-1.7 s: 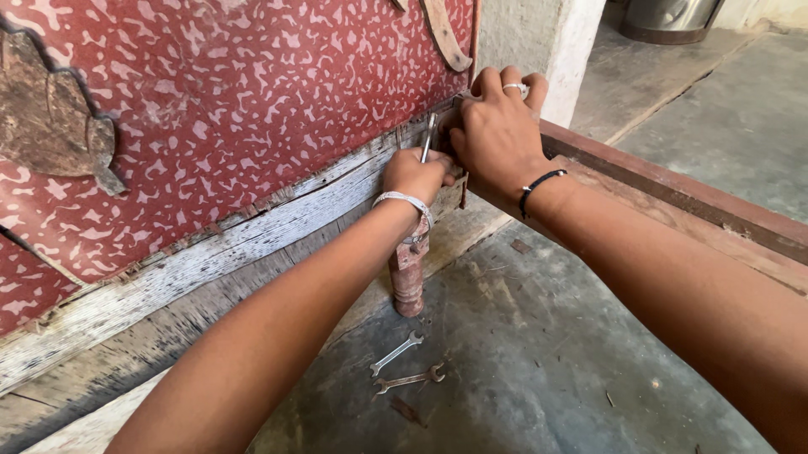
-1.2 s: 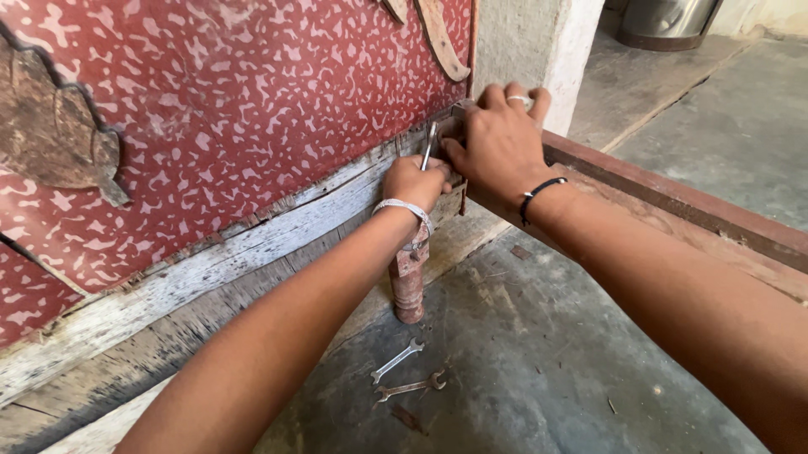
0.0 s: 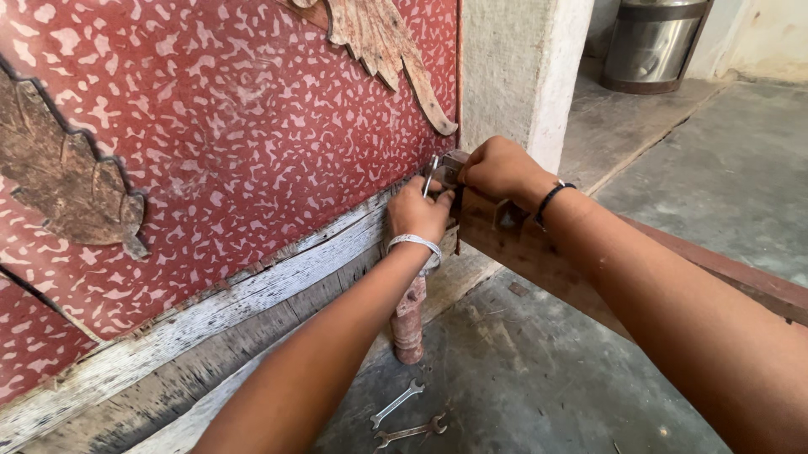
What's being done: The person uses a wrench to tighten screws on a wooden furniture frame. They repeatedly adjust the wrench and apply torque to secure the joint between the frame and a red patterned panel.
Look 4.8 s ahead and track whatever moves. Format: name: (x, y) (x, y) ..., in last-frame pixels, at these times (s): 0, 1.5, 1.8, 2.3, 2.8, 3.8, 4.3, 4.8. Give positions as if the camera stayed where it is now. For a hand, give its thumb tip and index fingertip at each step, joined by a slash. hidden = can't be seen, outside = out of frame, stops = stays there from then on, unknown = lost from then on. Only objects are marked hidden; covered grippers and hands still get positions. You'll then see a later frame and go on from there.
right hand: (469, 178)/(470, 178) (453, 190)/(463, 183) (452, 200)/(454, 191) (455, 192)/(460, 181) (457, 191)/(470, 183) (458, 195)/(465, 186) (454, 195)/(469, 180) (453, 196)/(455, 180)

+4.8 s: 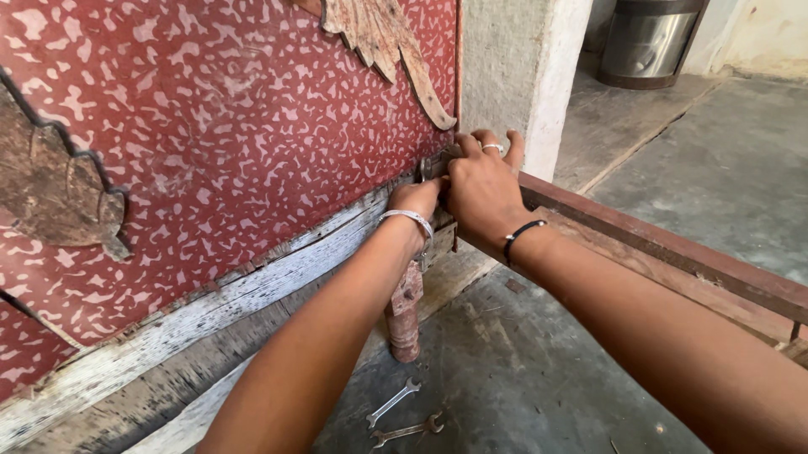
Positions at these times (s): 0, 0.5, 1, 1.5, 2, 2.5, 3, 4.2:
right hand: (452, 191)/(455, 175) (453, 194)/(455, 190) (444, 198)/(462, 182) (464, 177)/(479, 184) (458, 180)/(473, 180) (453, 182)/(458, 172) (461, 180)/(463, 171) (449, 190)/(453, 183)

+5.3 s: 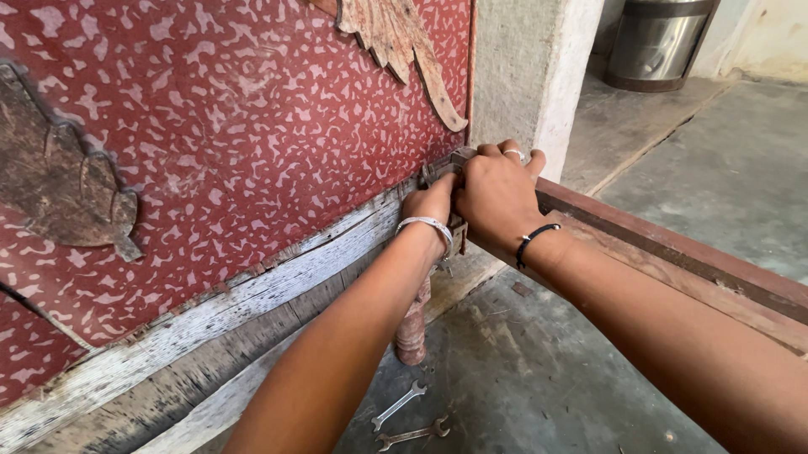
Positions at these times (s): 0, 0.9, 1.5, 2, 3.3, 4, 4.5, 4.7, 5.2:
silver double open-ended wrench: (427, 184) (425, 185) (424, 186) (419, 187) (429, 225) (426, 223) (432, 227) stops

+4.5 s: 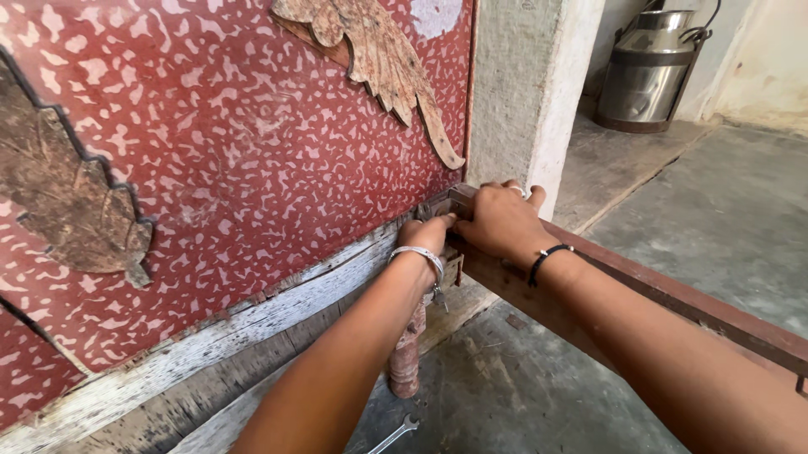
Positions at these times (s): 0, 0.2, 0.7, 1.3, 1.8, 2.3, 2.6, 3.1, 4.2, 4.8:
silver double open-ended wrench: (431, 255) (431, 256) (432, 258) (441, 268) (438, 269) (426, 249) (425, 249) (422, 247) (422, 246) (423, 214)
left hand: (453, 215)/(445, 223) (451, 214)/(442, 226) (455, 218)/(447, 228) (451, 217)/(447, 229) (454, 219)/(443, 234) (463, 209)/(450, 223) (457, 204)/(447, 218) (445, 203)/(435, 213) (438, 236)/(429, 243) (418, 223)/(416, 219)
right hand: (459, 226)/(478, 217) (458, 221)/(467, 210) (464, 229)/(478, 225) (473, 214)/(480, 208) (477, 203)/(473, 197) (471, 211)/(454, 202) (470, 213)/(450, 205) (466, 218)/(449, 198) (464, 168)/(457, 168) (457, 191)/(452, 180)

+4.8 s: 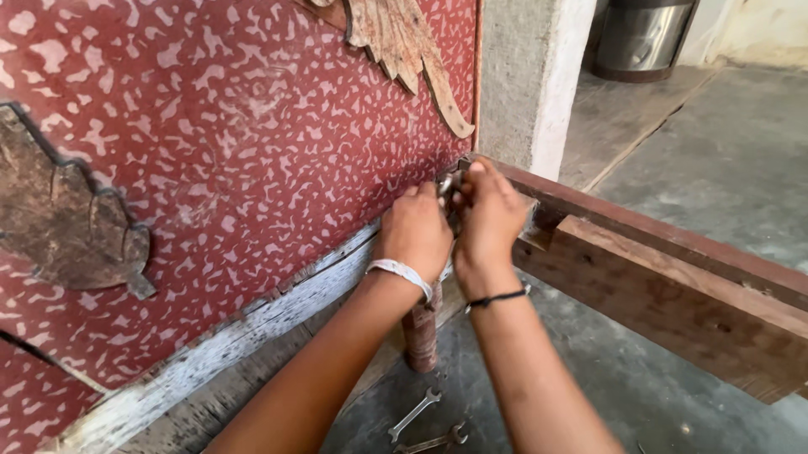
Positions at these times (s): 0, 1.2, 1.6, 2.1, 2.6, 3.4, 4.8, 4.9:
silver double open-ended wrench: (441, 195) (448, 182) (449, 191) (453, 185) stops
left hand: (436, 205)/(432, 200) (454, 190)/(448, 185) (446, 192)/(449, 182) (451, 195)/(449, 185) (456, 194)/(451, 185) (455, 197)/(463, 180) (457, 195)/(454, 183) (456, 194)/(454, 177)
right hand: (478, 168)/(470, 156) (460, 205)/(463, 196) (464, 207)/(464, 199) (466, 211)/(467, 201) (464, 212)/(462, 202) (461, 217)/(457, 209) stops

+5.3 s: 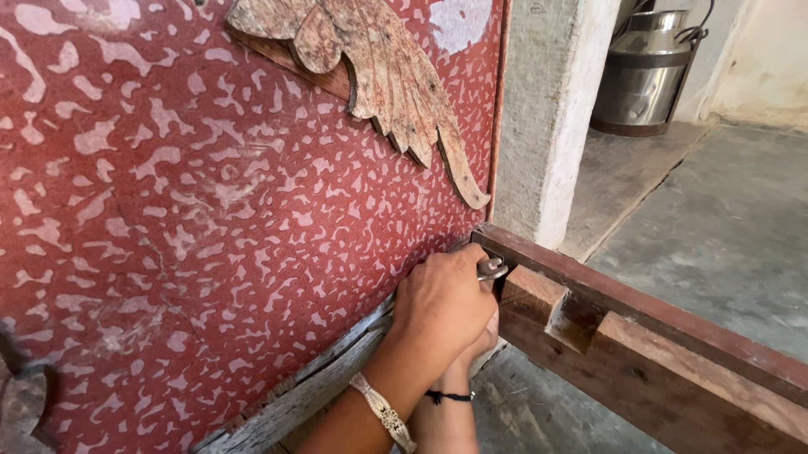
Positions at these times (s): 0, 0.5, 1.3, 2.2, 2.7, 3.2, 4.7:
silver double open-ended wrench: (482, 271) (480, 273) (490, 280) (443, 263) (448, 261) (466, 238) (479, 243)
left hand: (483, 281)/(481, 263) (482, 284)/(480, 263) (475, 278)/(466, 274) (496, 260)/(492, 261) (482, 256)/(477, 253) (500, 231)/(498, 233) (520, 243)/(519, 253)
right hand: (484, 289)/(471, 279) (483, 288)/(469, 278) (482, 288)/(472, 270) (479, 284)/(453, 263) (491, 287)/(471, 276) (495, 284)/(486, 284) (492, 277)/(475, 252)

